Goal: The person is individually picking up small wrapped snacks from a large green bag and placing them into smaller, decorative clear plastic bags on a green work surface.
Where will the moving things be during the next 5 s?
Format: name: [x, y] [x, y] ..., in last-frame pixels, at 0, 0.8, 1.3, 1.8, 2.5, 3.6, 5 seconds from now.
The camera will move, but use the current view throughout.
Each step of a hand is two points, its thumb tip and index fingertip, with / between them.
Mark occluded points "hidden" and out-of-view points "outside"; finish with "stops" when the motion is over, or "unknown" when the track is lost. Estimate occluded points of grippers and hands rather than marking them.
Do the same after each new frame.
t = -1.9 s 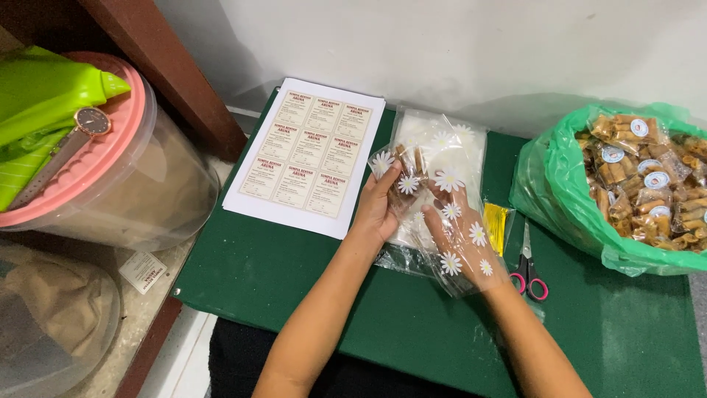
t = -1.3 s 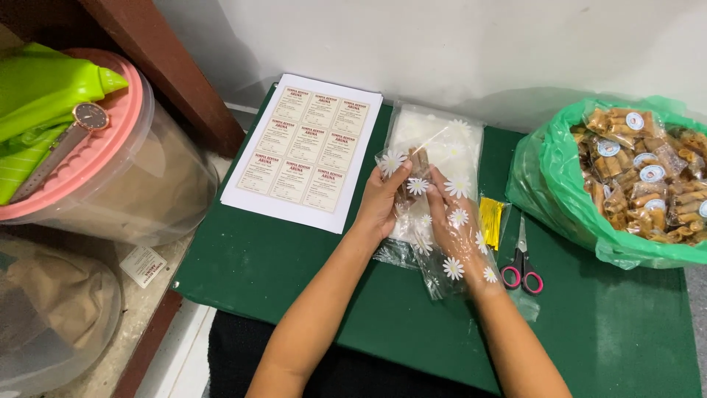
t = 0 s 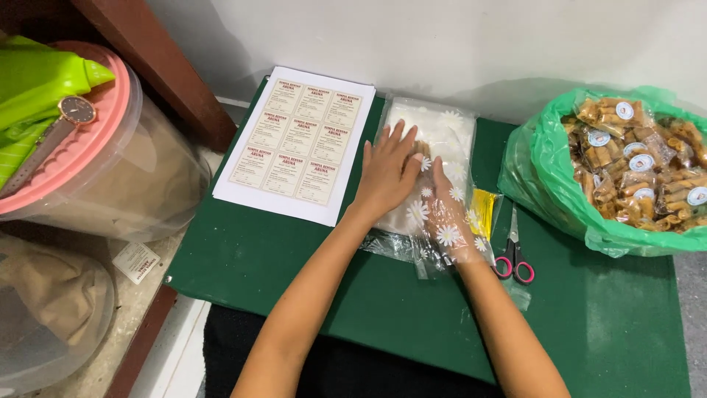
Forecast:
wrapped snack roll packet: hidden hidden hidden hidden [631, 190] [490, 289] [466, 224]
left hand: [419, 156]/[415, 129] [422, 160]/[426, 135] [430, 140]/[436, 119] [576, 170]/[595, 156] [615, 164]/[598, 174] [438, 281]/[440, 281] [454, 147]/[451, 146]
right hand: [427, 192]/[437, 161] [456, 280]/[444, 248] [486, 295]/[466, 282] [650, 187]/[645, 182] [621, 191]/[662, 166] [501, 305]/[512, 303] [434, 238]/[443, 240]

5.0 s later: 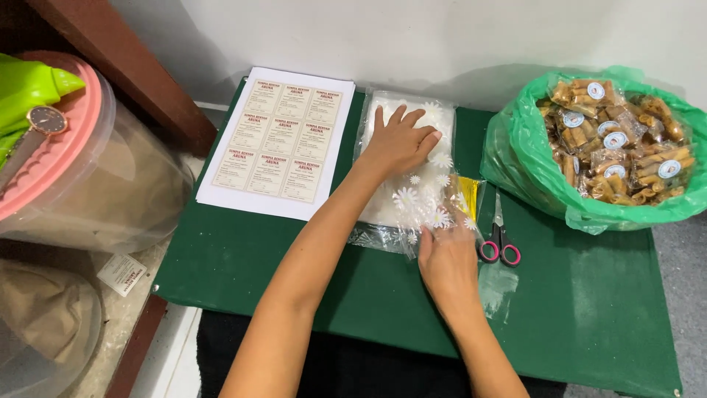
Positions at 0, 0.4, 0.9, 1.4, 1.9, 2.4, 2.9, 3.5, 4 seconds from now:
wrapped snack roll packet: [452, 210] [434, 189] [439, 191] [431, 179] [441, 174] [437, 178] [423, 160] [412, 148] hidden
left hand: [435, 135]/[432, 135] [434, 132]/[432, 135] [435, 132]/[435, 139] [432, 131]/[432, 140] [430, 129]/[431, 136] [430, 128]/[429, 135] [417, 118]/[419, 117] [403, 131]/[410, 116] [403, 139]/[410, 122]
right hand: [421, 226]/[431, 228] [430, 224]/[430, 202] [434, 222]/[433, 195] [429, 210]/[440, 201] [438, 196]/[451, 176] [430, 199]/[438, 182] [420, 184]/[432, 162] [414, 177]/[420, 151] [410, 203]/[404, 170]

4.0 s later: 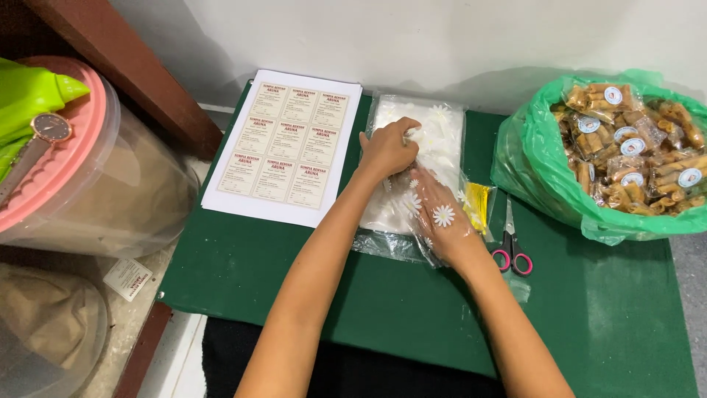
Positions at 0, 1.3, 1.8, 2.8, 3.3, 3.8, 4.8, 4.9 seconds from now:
clear daisy-print plastic bag: [429, 186] [432, 187] [432, 188] [428, 184] [430, 181] [427, 180] [430, 171] [427, 167]
wrapped snack roll packet: hidden [422, 151] [423, 152] [426, 153] [439, 148] [440, 146] [435, 134] [431, 131]
left hand: [410, 145]/[418, 127] [406, 123]/[408, 123] [442, 122]/[437, 128] [395, 144]/[381, 135] [401, 154]/[389, 130] [420, 193]/[398, 156] [408, 124]/[406, 124] [409, 125]/[413, 125]
right hand: [417, 211]/[411, 177] [417, 178]/[418, 144] [418, 183]/[423, 158] [425, 187]/[432, 165] [424, 203]/[437, 158] [428, 189]/[448, 162] [418, 154]/[428, 117] [433, 164]/[440, 129]

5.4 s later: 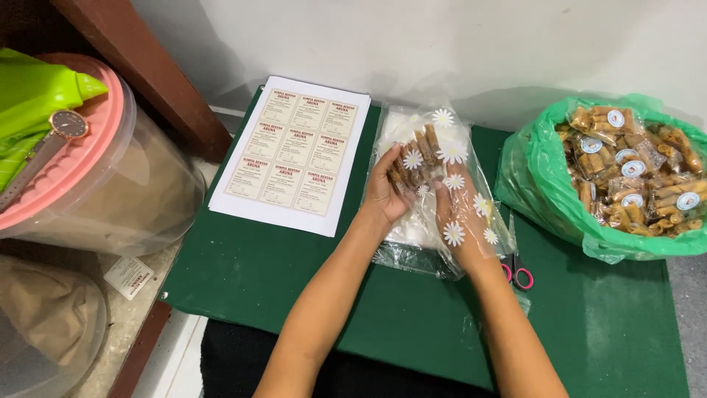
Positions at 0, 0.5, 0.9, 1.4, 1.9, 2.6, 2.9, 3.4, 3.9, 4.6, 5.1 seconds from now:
clear daisy-print plastic bag: [440, 190] [440, 192] [438, 196] [442, 194] [440, 190] [433, 190] [434, 190] [433, 188] [425, 169] [431, 172] [443, 181]
wrapped snack roll packet: hidden hidden hidden hidden hidden hidden hidden [634, 136] [531, 236] [457, 194] [451, 166]
left hand: [398, 146]/[411, 145] [399, 149]/[419, 151] [392, 150]/[416, 149] [394, 152]/[419, 154] [387, 140]/[414, 143] [377, 142]/[406, 143] [378, 140]/[408, 140] [382, 142]/[409, 141] [367, 141]/[387, 131] [369, 140]/[391, 139] [383, 140]/[405, 141]
right hand: [432, 179]/[440, 158] [420, 214]/[413, 200] [415, 223]/[410, 210] [422, 217]/[418, 199] [448, 255]/[435, 221] [649, 125]/[646, 108] [610, 147]/[610, 110] [618, 135]/[618, 125] [550, 252]/[539, 235] [477, 225]/[463, 220] [459, 212]/[438, 173]

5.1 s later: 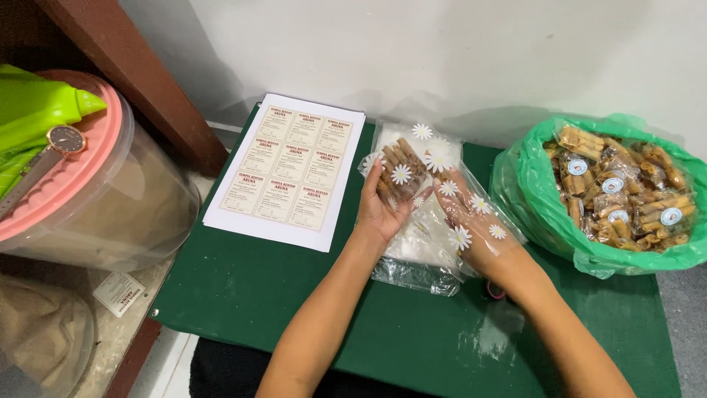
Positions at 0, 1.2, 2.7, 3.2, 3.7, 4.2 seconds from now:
clear daisy-print plastic bag: [436, 197] [457, 205] [436, 195] [436, 195] [431, 193] [428, 192]
wrapped snack roll packet: [444, 182] [438, 152] [416, 146] [414, 146] [412, 146] [405, 142]
wrapped snack roll packet: [665, 213] [665, 213] [662, 219] [648, 197] [573, 249] [501, 271]
left hand: [378, 157]/[399, 158] [398, 162]/[421, 165] [386, 164]/[398, 155] [385, 162]/[401, 154] [382, 163]/[397, 156] [376, 160]/[395, 150]
right hand: [452, 228]/[431, 190] [454, 208]/[443, 175] [684, 226]/[682, 187] [645, 207]/[663, 193] [568, 263]/[570, 239] [510, 278]/[495, 257]

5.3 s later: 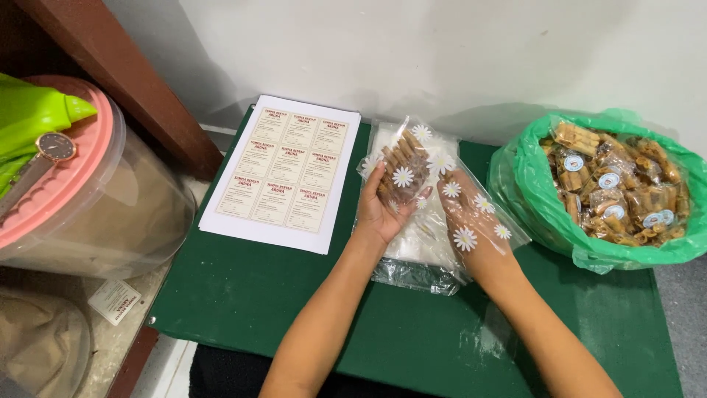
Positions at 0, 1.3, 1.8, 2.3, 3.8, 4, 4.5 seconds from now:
clear daisy-print plastic bag: [439, 197] [453, 206] [445, 208] [443, 213] [448, 216] [442, 215] [442, 216]
wrapped snack roll packet: [449, 182] [439, 152] stops
left hand: [380, 161]/[398, 160] [401, 162]/[418, 167] [393, 167]/[418, 173] [406, 172]/[422, 174] [407, 166]/[422, 173] [400, 165]/[416, 177] [397, 169]/[418, 175]
right hand: [437, 206]/[435, 173] [446, 210]/[447, 187] [423, 243]/[403, 219] [420, 247]/[398, 218] [427, 232]/[422, 198] [412, 238]/[405, 206] [407, 246]/[397, 217]

